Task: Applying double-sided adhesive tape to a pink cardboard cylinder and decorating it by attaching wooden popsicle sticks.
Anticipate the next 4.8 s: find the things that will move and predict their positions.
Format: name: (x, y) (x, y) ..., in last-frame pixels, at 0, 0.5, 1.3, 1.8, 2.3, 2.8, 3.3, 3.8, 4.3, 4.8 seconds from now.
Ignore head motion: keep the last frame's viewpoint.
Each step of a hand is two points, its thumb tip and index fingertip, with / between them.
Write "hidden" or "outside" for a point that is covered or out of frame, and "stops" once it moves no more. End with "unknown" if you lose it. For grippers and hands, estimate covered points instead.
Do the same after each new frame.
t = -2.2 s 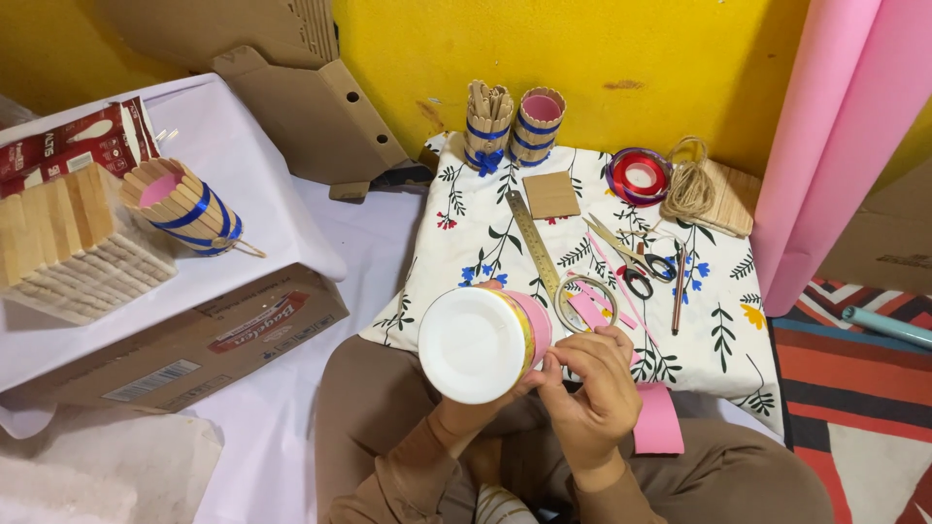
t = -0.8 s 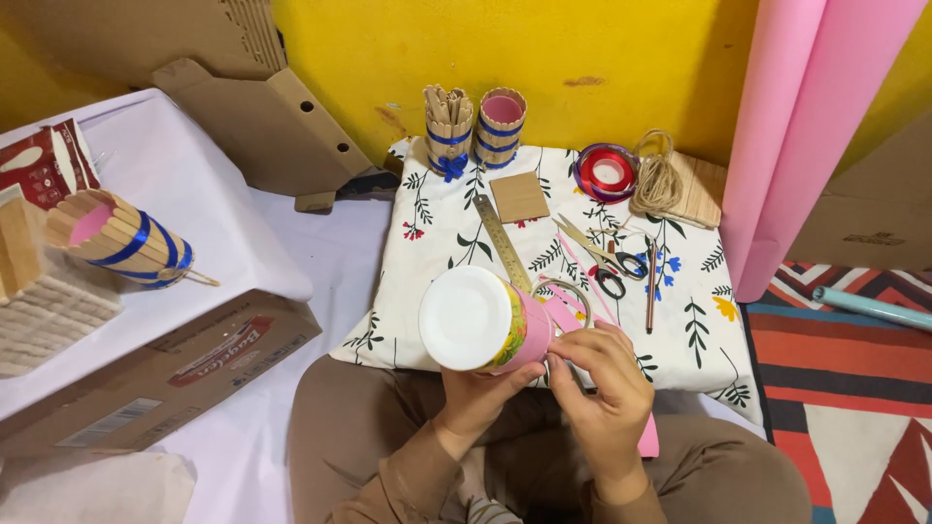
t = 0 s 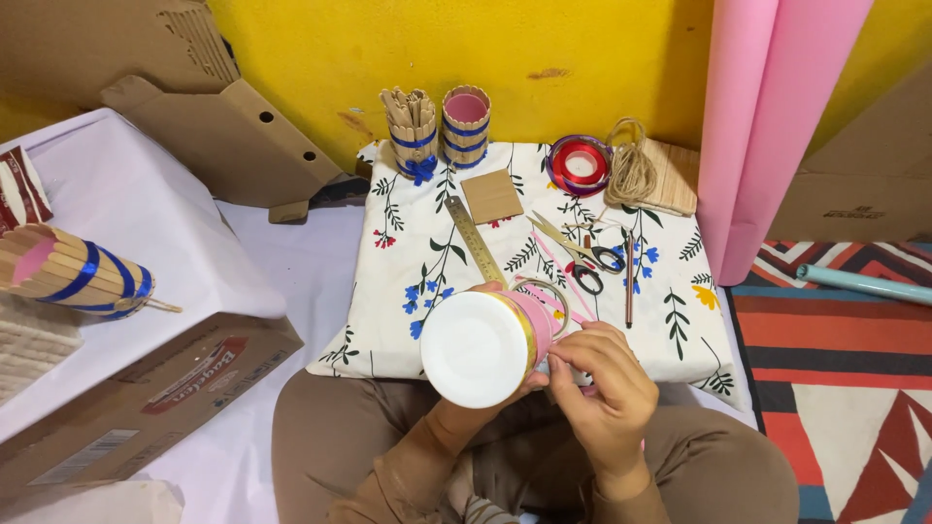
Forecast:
pink paper-wrapped cylinder: (492, 344) (490, 327) (489, 314) (494, 311) (484, 307) (488, 304) (469, 313) (400, 276) (367, 258) (418, 270)
white tape backing strip: hidden hidden hidden hidden hidden (539, 363) (547, 323) (561, 360) (575, 396) (589, 260)
left hand: (539, 376)/(481, 294) (534, 374)/(497, 321) (534, 367)/(496, 305) (536, 365)/(494, 301) (528, 362)/(484, 301) (528, 368)/(483, 299) (457, 344)/(469, 303) (364, 299)/(425, 256) (392, 274)/(377, 259) (463, 298)/(416, 267)
right hand: (547, 362)/(553, 357) (538, 358)/(551, 348) (546, 356)/(551, 347) (540, 357)/(550, 347) (542, 361)/(547, 347) (543, 353)/(548, 357) (571, 318)/(568, 326) (556, 330)/(563, 334) (582, 396)/(577, 404) (691, 242)/(684, 247)

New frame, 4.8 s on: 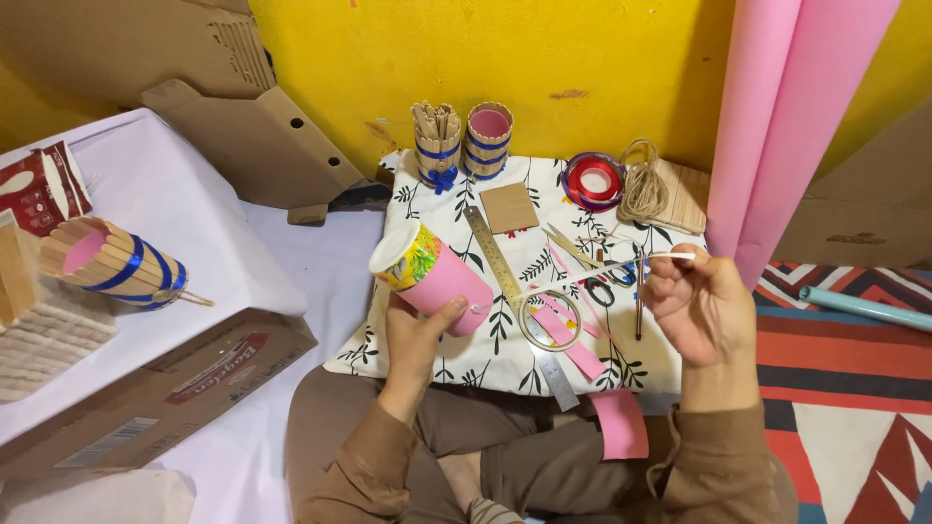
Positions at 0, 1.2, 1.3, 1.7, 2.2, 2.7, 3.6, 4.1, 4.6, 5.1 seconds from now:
pink paper-wrapped cylinder: (431, 277) (476, 293) (474, 292) (486, 285) (477, 280) (481, 280) (490, 284) stops
white tape backing strip: (597, 272) (529, 303) (531, 302) hidden hidden hidden hidden hidden hidden hidden
wooden popsicle stick: hidden hidden hidden hidden hidden hidden hidden (461, 107) (545, 110) (596, 321)
wooden popsicle stick: hidden hidden hidden hidden hidden hidden hidden hidden (545, 110) (596, 321)
left hand: (475, 305)/(430, 274) (511, 332)/(462, 282) (508, 332)/(458, 279) (497, 324)/(457, 273) (486, 324)/(457, 269) (499, 332)/(449, 262) (436, 300)/(436, 244) (448, 240)/(430, 205) (454, 205)/(447, 179) (592, 337)/(587, 320)
right hand: (696, 258)/(689, 263) (507, 331)/(519, 326) (521, 325)/(528, 327) (474, 320)/(529, 205) (471, 304)/(497, 192) (468, 319)/(492, 209) (454, 118)/(448, 115) (472, 92)/(464, 82) (602, 76)/(599, 60) (612, 312)/(603, 301)

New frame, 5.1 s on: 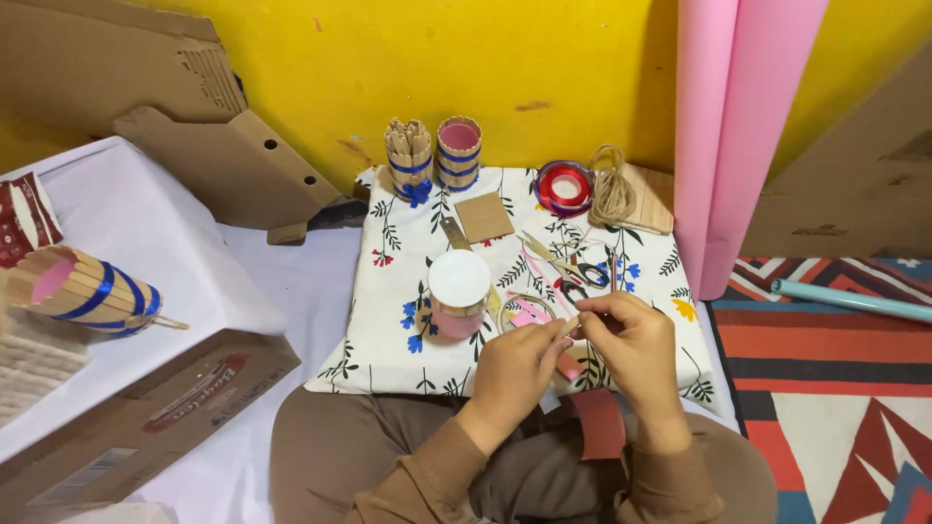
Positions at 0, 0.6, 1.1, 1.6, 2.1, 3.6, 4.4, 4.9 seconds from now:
wooden popsicle stick: (569, 327) (553, 360) (550, 383) (551, 384) (543, 393) (555, 328) (540, 339) (520, 332)
wooden popsicle stick: (569, 327) (556, 354) (551, 380) (551, 381) (544, 390) (582, 309) stops
left hand: (565, 344)/(561, 327) (563, 344)/(568, 337) (565, 345)/(562, 345) (563, 346)/(560, 342) (568, 355)/(559, 338) (548, 378)/(543, 375) (469, 342)/(435, 269) (472, 335)/(459, 278)
right hand: (585, 318)/(574, 307) (572, 322)/(569, 303) (571, 333)/(571, 318) (564, 335)/(561, 322) (570, 338)/(564, 327) (576, 327)/(567, 316) (540, 341)/(546, 336) (512, 328)/(518, 322)

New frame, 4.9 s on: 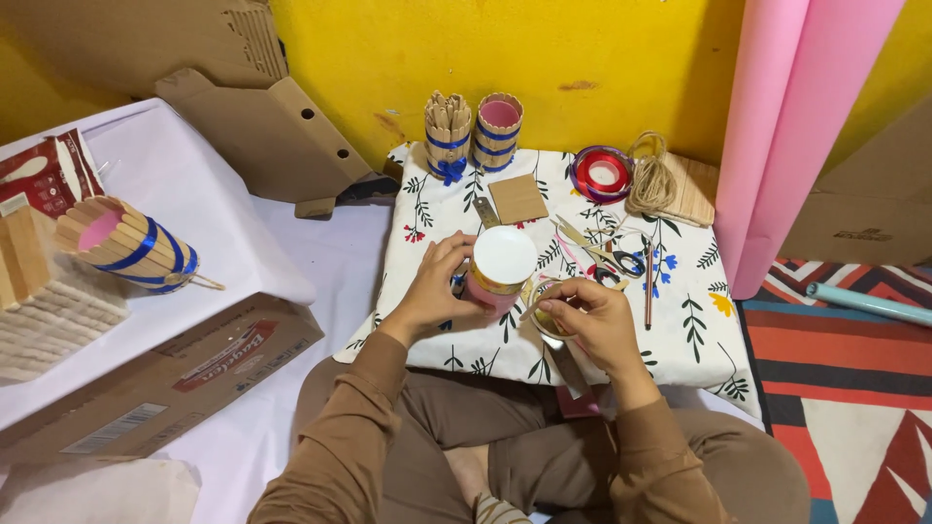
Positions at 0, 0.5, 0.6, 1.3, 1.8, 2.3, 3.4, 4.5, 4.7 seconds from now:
wooden popsicle stick: (545, 313) (514, 301) (514, 301) (510, 299) (508, 299) stops
left hand: (493, 314)/(482, 257) (491, 303)/(477, 251) (491, 304)/(477, 251) (493, 306)/(479, 252) (494, 307)/(480, 254) (495, 307)/(480, 254) (513, 311)/(481, 249) (505, 316)/(473, 244) (504, 312)/(476, 246)
right hand: (536, 309)/(543, 303) (518, 304)/(522, 297) (514, 306)/(521, 299) (509, 308)/(516, 298) (509, 306)/(515, 299) (507, 305)/(514, 298) (505, 303)/(514, 297) (497, 300)/(528, 226) (501, 288)/(528, 229)

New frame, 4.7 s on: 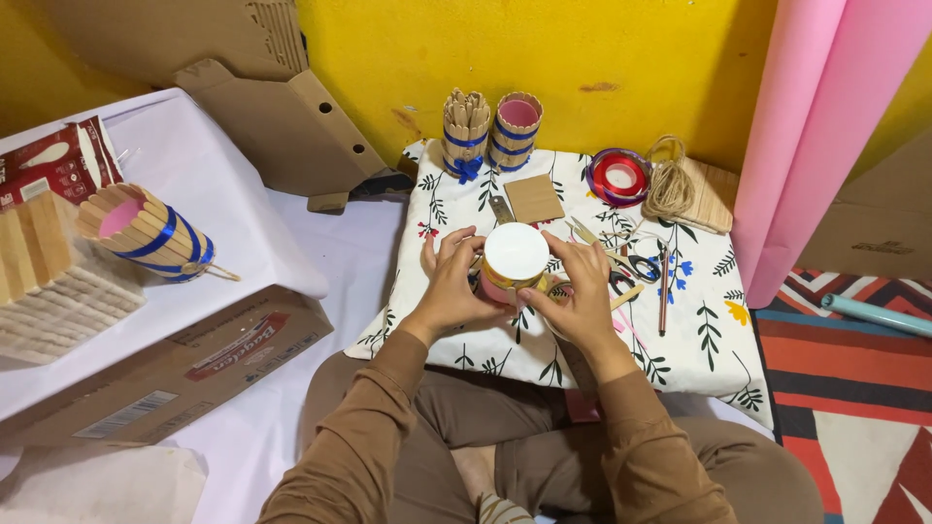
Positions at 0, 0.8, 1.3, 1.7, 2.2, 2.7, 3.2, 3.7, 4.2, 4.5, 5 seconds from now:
right hand: (514, 290)/(543, 231) (525, 288)/(528, 299) (531, 304)/(531, 303) (526, 301)/(528, 300) (525, 295)/(528, 296) (531, 295)/(530, 295) (530, 298)/(531, 294) stops

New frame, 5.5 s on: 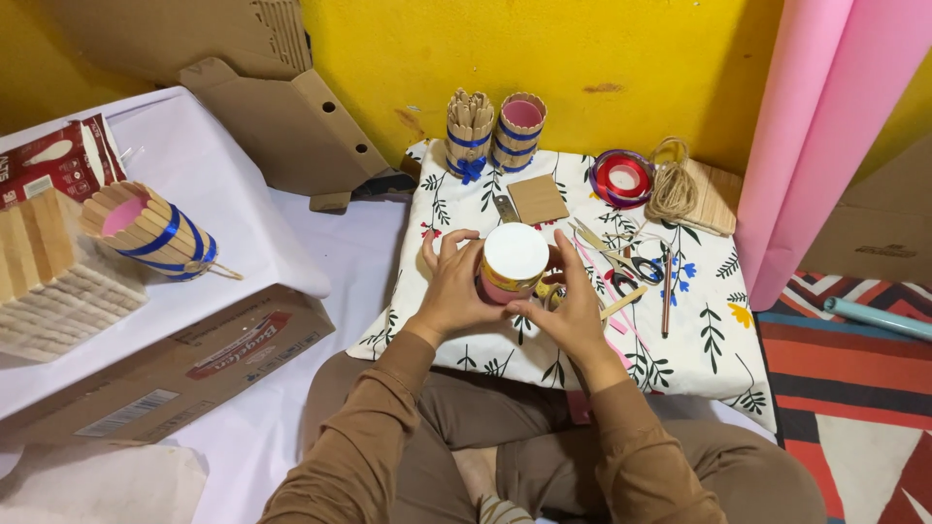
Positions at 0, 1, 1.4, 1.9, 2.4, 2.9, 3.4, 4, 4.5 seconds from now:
pink paper-wrapped cylinder: (511, 265) (508, 262) (513, 261) (509, 263) (516, 268) (516, 267) (518, 263) (519, 229) (519, 251)
wooden popsicle stick: hidden hidden hidden hidden hidden hidden hidden (529, 240) (526, 260)
wooden popsicle stick: hidden hidden hidden hidden hidden hidden (482, 100) (650, 263) (596, 282)
left hand: (518, 311)/(496, 246) (522, 310)/(491, 241) (519, 310)/(482, 223) (506, 308)/(494, 252) (517, 309)/(498, 253) (517, 309)/(500, 253) (517, 305)/(498, 252) (519, 251)/(509, 223) (511, 268)/(510, 253)
right hand: (504, 303)/(560, 231) (510, 292)/(532, 225) (502, 280)/(527, 224) (545, 234)/(523, 194) (487, 113)/(489, 110) (489, 112)/(474, 106) (487, 98)/(489, 92) (683, 220)/(674, 211) (598, 243)/(596, 229)

